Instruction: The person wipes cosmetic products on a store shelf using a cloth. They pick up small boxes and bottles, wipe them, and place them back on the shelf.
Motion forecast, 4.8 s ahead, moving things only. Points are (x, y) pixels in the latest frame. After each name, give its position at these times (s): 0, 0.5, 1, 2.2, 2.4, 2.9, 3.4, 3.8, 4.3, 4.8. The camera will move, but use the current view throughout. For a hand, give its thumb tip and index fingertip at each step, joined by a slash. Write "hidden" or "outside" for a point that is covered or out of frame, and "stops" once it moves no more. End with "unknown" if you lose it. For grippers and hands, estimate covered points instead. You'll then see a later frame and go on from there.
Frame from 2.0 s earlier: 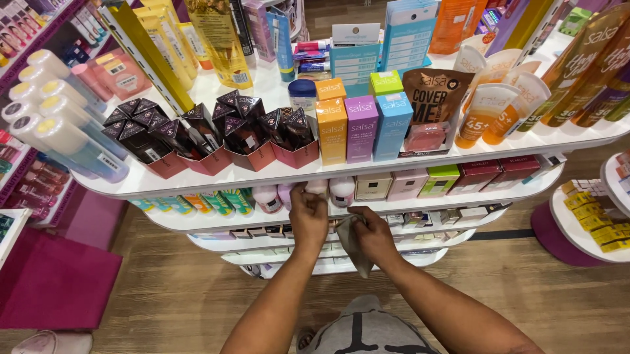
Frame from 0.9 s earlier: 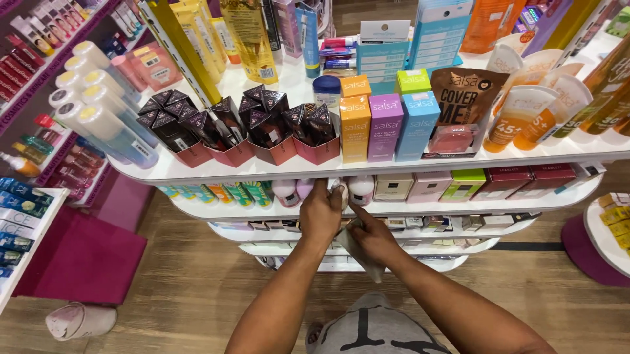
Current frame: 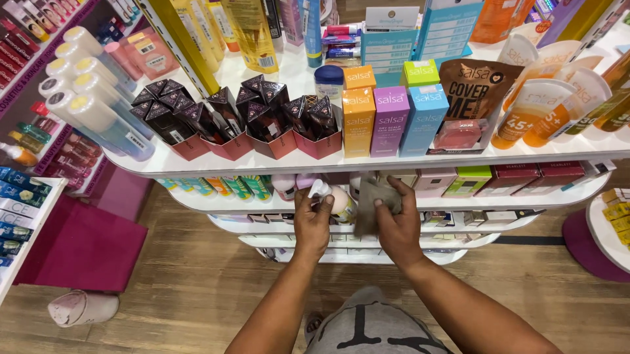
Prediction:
grey-brown wiping cloth: (373, 204) (348, 214) (366, 237) (370, 236) (374, 235) (380, 234) (378, 237) (376, 239) (375, 235) (368, 239)
cream pump bottle with yellow label: (340, 202) (336, 206) (343, 210) (348, 213) (349, 216) (352, 216) (351, 215) (352, 215) (353, 220) (349, 217)
left hand: (329, 195)/(324, 184) (319, 196)/(316, 189) (322, 202)/(323, 185) (351, 216)/(342, 194) (351, 219)/(344, 194) (350, 217)/(344, 193) (366, 219)/(347, 191) (361, 216)/(345, 192) (335, 199)/(341, 194) (331, 197)/(327, 192)
right hand: (381, 204)/(389, 177) (347, 242)/(336, 231) (359, 231)/(366, 205) (356, 208)/(356, 199) (357, 209)/(355, 199) (358, 205)/(353, 197) (361, 203)/(353, 202) (360, 195)/(351, 201) (369, 200)/(349, 211) (347, 239)/(360, 202)

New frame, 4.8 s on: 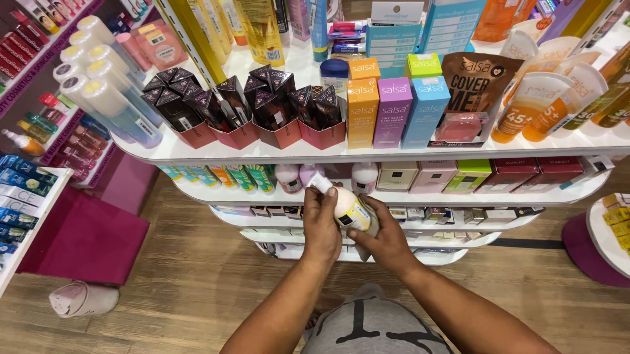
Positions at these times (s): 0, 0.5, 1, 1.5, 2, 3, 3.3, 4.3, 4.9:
grey-brown wiping cloth: (368, 232) (374, 223) (367, 232) (378, 228) (374, 209) (358, 224) (355, 222) hidden hidden
cream pump bottle with yellow label: (349, 209) (347, 210) (349, 207) (358, 203) (347, 209) (343, 199) (342, 193) (338, 184) (339, 181)
left hand: (332, 189)/(328, 185) (326, 192)/(330, 180) (333, 190)/(327, 189) (369, 217)/(346, 190) (362, 224)/(339, 200) (355, 212)/(334, 183) (355, 209)/(334, 180) (343, 218)/(331, 196) (344, 216)/(331, 193)
right hand: (347, 231)/(361, 196) (362, 215)/(363, 202) (368, 216)/(370, 200) (387, 200)/(373, 204) (382, 202)/(374, 193) (350, 220)/(357, 214) (349, 210)/(357, 213) (346, 208)/(356, 210) (346, 203)/(351, 200)

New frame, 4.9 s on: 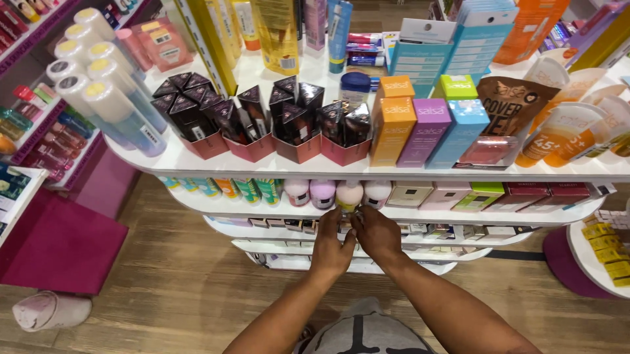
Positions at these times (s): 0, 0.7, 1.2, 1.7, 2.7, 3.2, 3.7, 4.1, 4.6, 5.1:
grey-brown wiping cloth: hidden hidden (358, 239) (371, 261) (336, 240) (359, 262) (354, 240) (348, 237) (354, 267) (351, 258)
lilac pump bottle: (323, 194) (323, 194) (322, 189) (327, 194) (322, 247) (333, 246) (334, 240) (326, 242) (338, 266) (325, 260)
left hand: (352, 232)/(340, 207) (348, 238)/(349, 218) (328, 204)/(313, 177) (333, 195)/(327, 177) (328, 254)/(329, 229) (311, 244)/(315, 226) (334, 256)/(316, 224) (326, 255)/(315, 224) (328, 289)/(329, 253) (311, 280)/(308, 241)
right hand: (353, 217)/(358, 214) (351, 211)/(360, 211) (349, 234)/(355, 227) (360, 254)/(366, 245) (349, 233)/(338, 237) (366, 230)/(339, 228) (358, 216)/(351, 218) (359, 225)/(351, 222) (357, 235)/(347, 255) (358, 233)/(341, 233)

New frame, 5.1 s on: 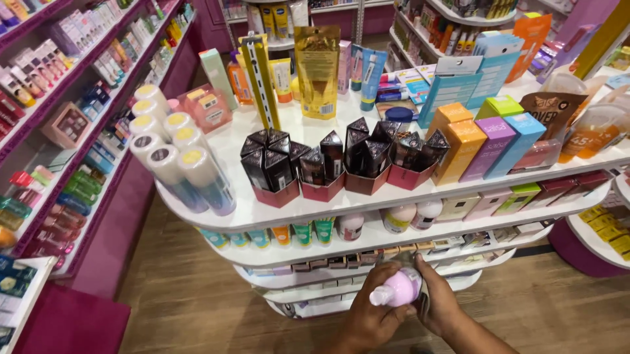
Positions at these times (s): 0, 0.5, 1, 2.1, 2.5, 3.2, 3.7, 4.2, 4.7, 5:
grey-brown wiping cloth: (418, 282) (419, 330) (391, 263) (421, 292) (415, 296) (400, 277) (402, 273) (393, 270) (391, 270) (392, 276)
lilac pump bottle: (402, 288) (400, 299) (371, 278) (387, 263) (389, 250) (384, 232) (383, 231) (373, 228) stops
left hand: (412, 309)/(397, 270) (398, 323)/(395, 276) (369, 287)/(351, 264) (388, 264)/(356, 241) (396, 257)/(365, 232) (393, 242)/(368, 219) (393, 239)/(369, 222) (373, 248)/(359, 238) (375, 250)/(363, 240) (378, 252)/(367, 240)
right hand: (419, 255)/(399, 259) (406, 266)/(402, 282) (398, 269)/(383, 257) (419, 282)/(413, 266) (402, 279)/(401, 248) (388, 251)/(389, 237) (391, 245)/(386, 230) (380, 240)/(379, 237) (381, 235)/(378, 237) (384, 245)/(378, 235)

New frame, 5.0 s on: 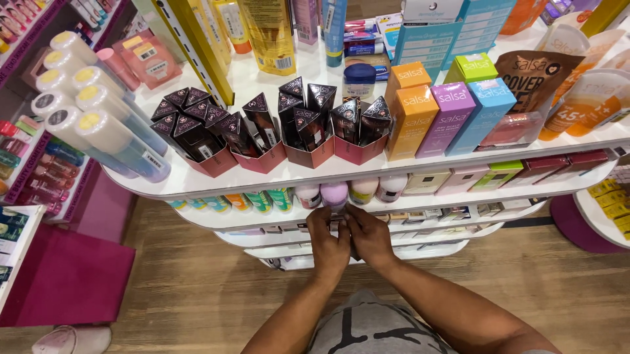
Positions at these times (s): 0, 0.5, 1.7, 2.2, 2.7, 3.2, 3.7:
grey-brown wiping cloth: (353, 246) (353, 246) (342, 247) (339, 258) (343, 252) (351, 231) (380, 244)
pale pink pump bottle: (308, 196) (308, 196) (306, 189) (309, 199) (320, 211) (323, 230) (368, 277)
left hand: (341, 222)/(330, 209) (340, 223)/(329, 202) (315, 187)/(306, 180) (322, 200)/(308, 189) (326, 209)/(321, 191) (328, 223)/(322, 207) (359, 270)/(353, 248)
right hand: (349, 215)/(345, 205) (346, 214)/(344, 199) (341, 234)/(335, 225) (334, 239)/(328, 230) (335, 232)/(333, 223) (349, 240)/(357, 210) (373, 284)/(381, 247)

